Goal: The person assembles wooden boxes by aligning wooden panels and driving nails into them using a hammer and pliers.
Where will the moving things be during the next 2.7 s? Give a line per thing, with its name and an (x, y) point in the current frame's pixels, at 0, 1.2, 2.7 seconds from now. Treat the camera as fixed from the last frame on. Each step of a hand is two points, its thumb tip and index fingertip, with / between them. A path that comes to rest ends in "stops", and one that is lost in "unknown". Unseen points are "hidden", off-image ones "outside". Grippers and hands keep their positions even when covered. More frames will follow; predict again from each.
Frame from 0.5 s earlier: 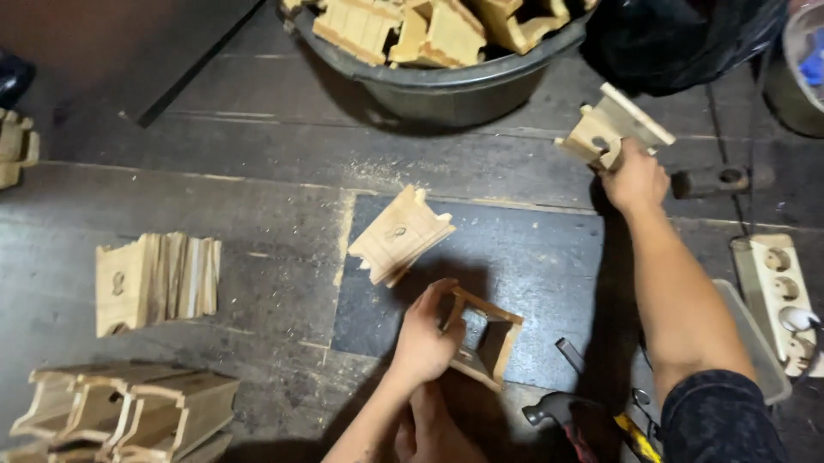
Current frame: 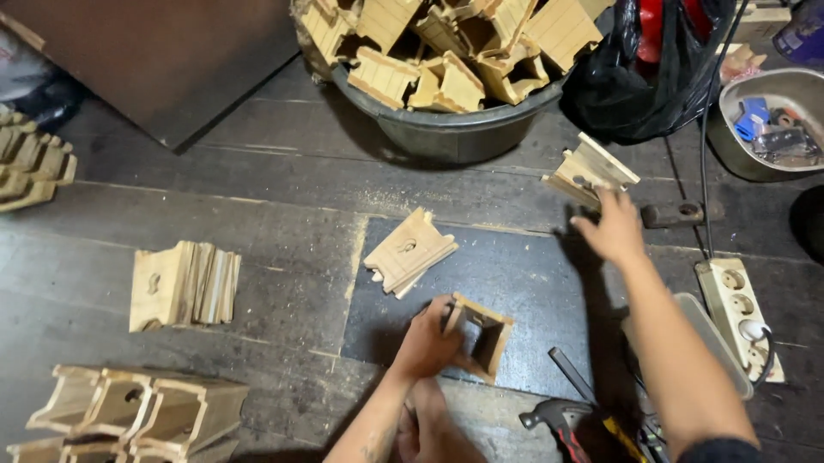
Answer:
open wooden box frame: (476, 337) (488, 379) (490, 310)
notched wooden panel piece: (591, 174) (603, 192) (603, 192)
left hand: (457, 331)/(458, 302) (496, 363)/(506, 326) (527, 344)/(553, 324)
right hand: (572, 222)/(597, 187) (546, 415)/(568, 358) (519, 345)/(527, 330)

